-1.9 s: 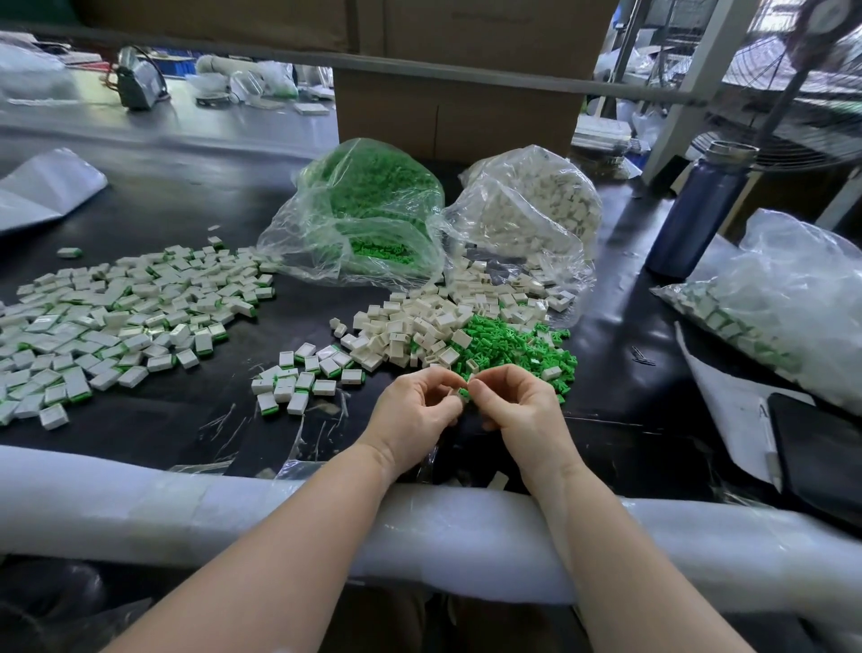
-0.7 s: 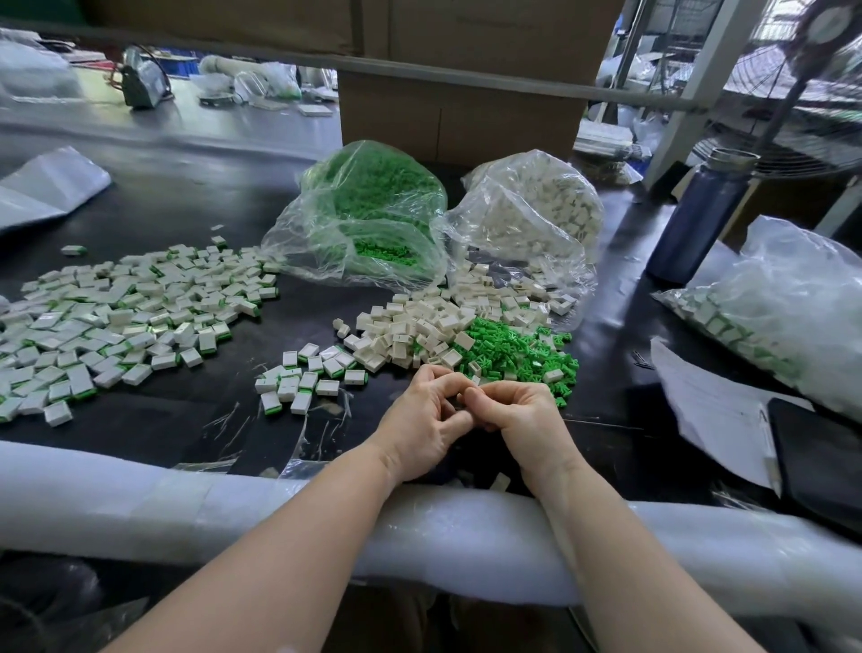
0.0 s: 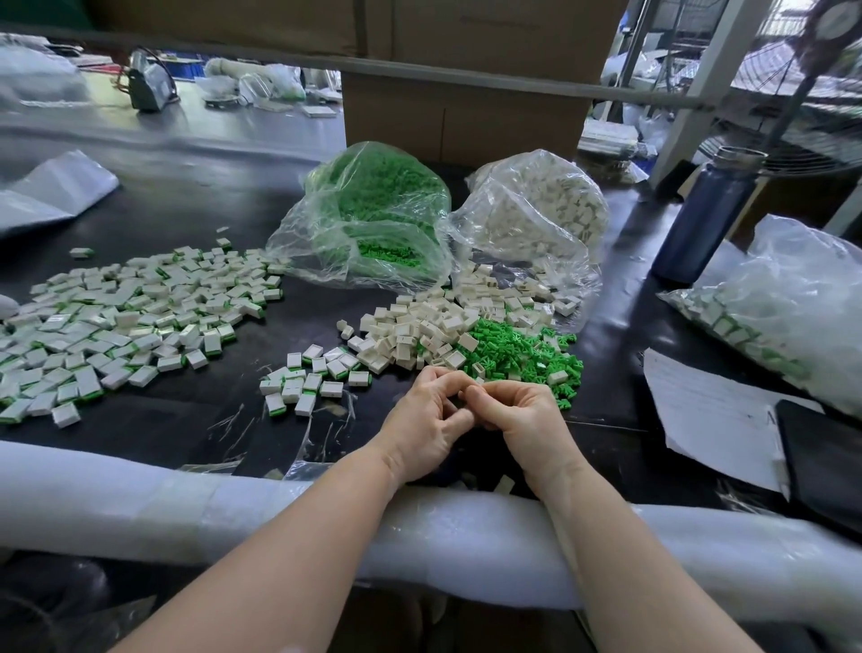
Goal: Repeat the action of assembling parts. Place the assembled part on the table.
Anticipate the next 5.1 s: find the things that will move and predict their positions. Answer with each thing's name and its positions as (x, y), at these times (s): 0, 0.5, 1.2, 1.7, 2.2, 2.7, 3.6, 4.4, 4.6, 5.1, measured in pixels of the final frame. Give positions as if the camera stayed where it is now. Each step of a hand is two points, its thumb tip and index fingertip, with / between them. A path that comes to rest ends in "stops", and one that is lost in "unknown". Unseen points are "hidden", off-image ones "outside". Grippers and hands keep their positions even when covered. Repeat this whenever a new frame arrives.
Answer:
white block with green insert: (461, 400) (462, 402) (464, 405) (472, 394) (467, 402) (471, 405) hidden (359, 375) stops
left hand: (475, 410)/(490, 403) (476, 410)/(490, 399) (479, 415)/(491, 408) (475, 397)/(481, 392) (475, 408)/(467, 382) (482, 408)/(470, 386) (402, 378)/(380, 360) (439, 389)/(450, 370) (435, 384)/(442, 364) (433, 380)/(440, 370)
right hand: (461, 392)/(457, 406) (462, 391)/(455, 402) (463, 397)/(460, 409) (475, 375)/(461, 392) (466, 400)/(469, 403) (473, 400)/(478, 405) (531, 387)/(526, 386) (491, 394)/(498, 382) (498, 393)/(503, 381) (505, 394)/(496, 376)

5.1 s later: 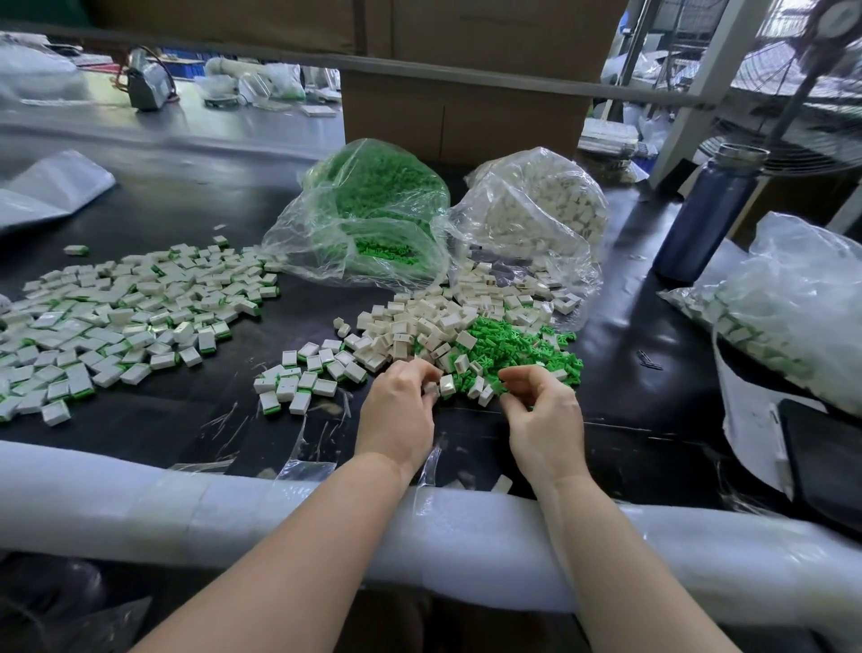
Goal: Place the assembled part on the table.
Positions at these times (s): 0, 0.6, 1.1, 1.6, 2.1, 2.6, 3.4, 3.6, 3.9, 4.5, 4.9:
small white block: (431, 389) (448, 389) (464, 395) (465, 404) (467, 415) (467, 403) (469, 406) (470, 410) (469, 406) (468, 399) (467, 399)
small green insert: (504, 389) (483, 389) (473, 391) (473, 397) (469, 394) (464, 391) (471, 402) (471, 407) (470, 403) stops
left hand: (430, 378)/(438, 368) (456, 387)/(459, 372) (465, 395)/(471, 389) (461, 401)/(471, 397) (461, 409)/(473, 411) (465, 396)/(477, 388) (465, 397)/(468, 415) (467, 402)/(470, 418) (468, 409)/(471, 419) (466, 401)/(477, 400) (471, 397)/(480, 391)
right hand: (503, 392)/(494, 374) (479, 391)/(483, 382) (473, 391)/(471, 382) (471, 401)/(471, 392) (470, 415)/(477, 408) (473, 398)/(473, 395) (471, 400)/(470, 410) (470, 405)/(471, 414) (466, 413)/(473, 425) (466, 398)/(472, 402) (467, 380)/(458, 389)

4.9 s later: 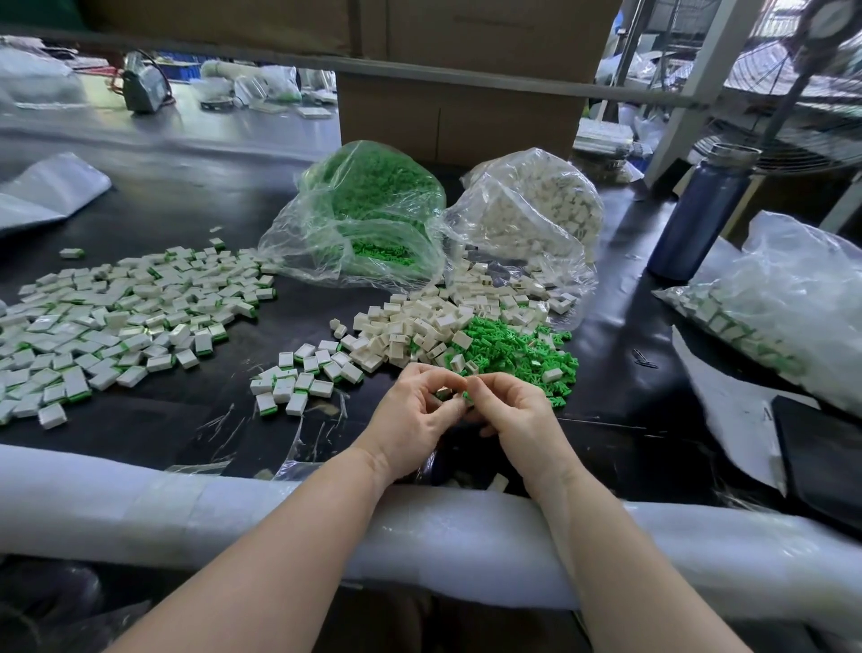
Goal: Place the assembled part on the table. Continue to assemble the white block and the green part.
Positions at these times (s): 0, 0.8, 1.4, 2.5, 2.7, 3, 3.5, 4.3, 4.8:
small white block: (462, 399) hidden hidden (464, 398) (466, 398) (419, 378) hidden hidden (354, 377)
small green insert: (465, 396) hidden hidden (464, 395) (466, 395) hidden hidden hidden (362, 382)
small green insert: hidden hidden hidden hidden hidden hidden (505, 393) (507, 391) (485, 384)
left hand: (467, 397)/(476, 390) (475, 413)/(484, 406) (470, 412)/(484, 408) (469, 397)/(470, 390) (469, 399)/(473, 396) (428, 375)/(430, 355) (392, 377)/(371, 356) (447, 381)/(443, 365) (460, 387)/(464, 378)
right hand: (463, 380)/(453, 389) (460, 394)/(452, 407) (460, 396)/(452, 406) (464, 394)/(469, 395) (465, 391)/(468, 395) (498, 373)/(502, 390) (521, 385)/(517, 383) (505, 391)/(509, 380) (484, 386)/(483, 380)

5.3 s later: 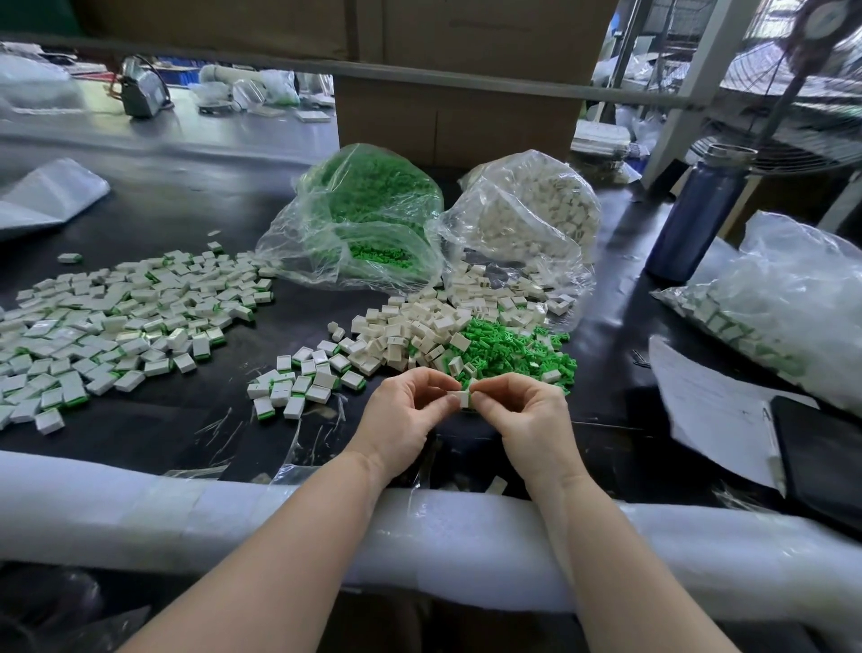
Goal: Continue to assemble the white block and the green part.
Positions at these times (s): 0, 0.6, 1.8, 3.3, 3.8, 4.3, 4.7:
left hand: (461, 397)/(465, 390) (457, 408)/(472, 405) (459, 395)/(468, 406) (464, 409)/(466, 407) (459, 408)/(468, 406) (474, 407)/(476, 397) (474, 417)/(481, 407)
right hand: (468, 395)/(466, 392) (460, 414)/(466, 407) (464, 394)/(464, 409) (461, 407)/(464, 416) (457, 399)/(466, 405) (458, 387)/(441, 398) (455, 400)/(443, 409)

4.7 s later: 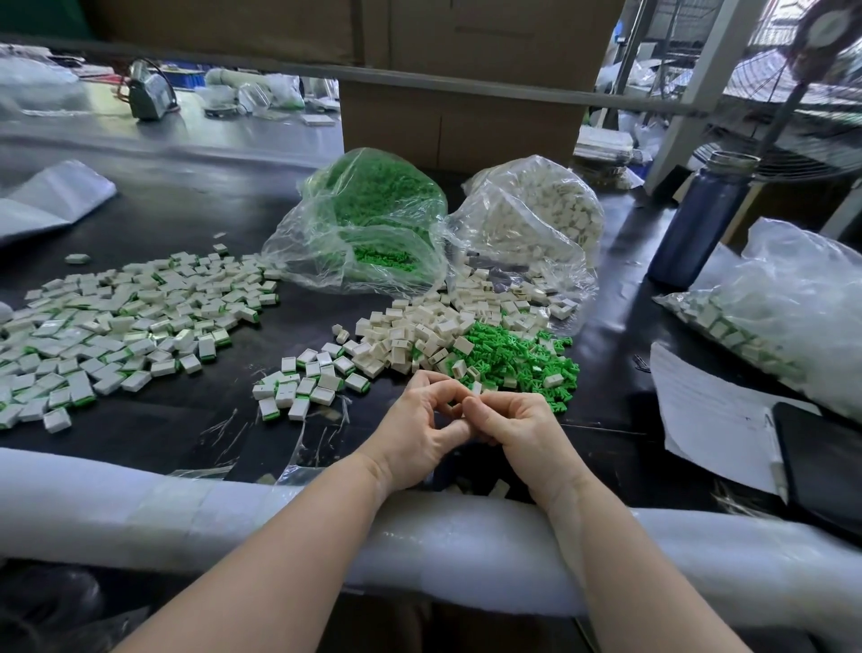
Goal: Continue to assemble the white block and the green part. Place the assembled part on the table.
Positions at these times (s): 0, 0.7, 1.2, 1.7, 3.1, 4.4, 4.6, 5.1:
small white block: hidden hidden hidden (463, 411) hidden (361, 390) stops
small white block: hidden hidden hidden hidden (431, 383) (429, 397) (434, 400) (435, 395)
small green insert: hidden hidden hidden hidden (530, 407) (499, 392) (498, 392) (479, 394)
left hand: (477, 421)/(485, 411) (475, 423)/(481, 417) (476, 412)/(478, 406) (473, 414)/(469, 412) (358, 393)/(362, 374) (430, 387)/(436, 387) (434, 385)/(436, 364) (441, 395)/(443, 388)
right hand: (458, 403)/(447, 412) (459, 404)/(447, 415) (461, 390)/(450, 413) (465, 404)/(466, 406) (543, 394)/(537, 389) (499, 383)/(495, 386) (495, 390)/(496, 384) (477, 397)/(474, 389)

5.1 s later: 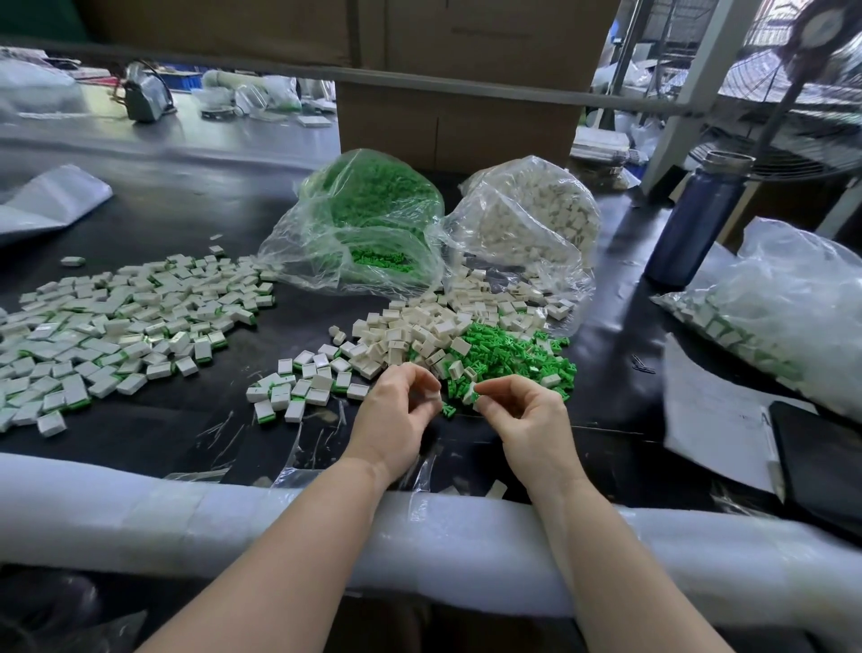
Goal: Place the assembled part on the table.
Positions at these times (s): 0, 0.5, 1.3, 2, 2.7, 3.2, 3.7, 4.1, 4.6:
small white block: (432, 396) (454, 402) (457, 408) (458, 422) (456, 403) (462, 411) (458, 399) (453, 407) (453, 407)
small green insert: (475, 394) (470, 396) (465, 403) (467, 399) (468, 395) (465, 409) (462, 396) (456, 405) hidden
left hand: (438, 396)/(440, 389) (454, 399)/(461, 392) (456, 405)/(465, 400) (456, 412)/(471, 413) (461, 409)/(469, 395) (460, 403)/(464, 420) (465, 400)/(475, 393) (458, 410)/(467, 408) (470, 411)/(479, 405)
right hand: (474, 398)/(470, 390) (467, 401)/(470, 396) (464, 410)/(465, 409) (461, 429)/(473, 411) (463, 404)/(466, 400) (464, 406)/(466, 417) (462, 399)/(465, 404) (457, 402)/(462, 410) (456, 395)/(446, 415)

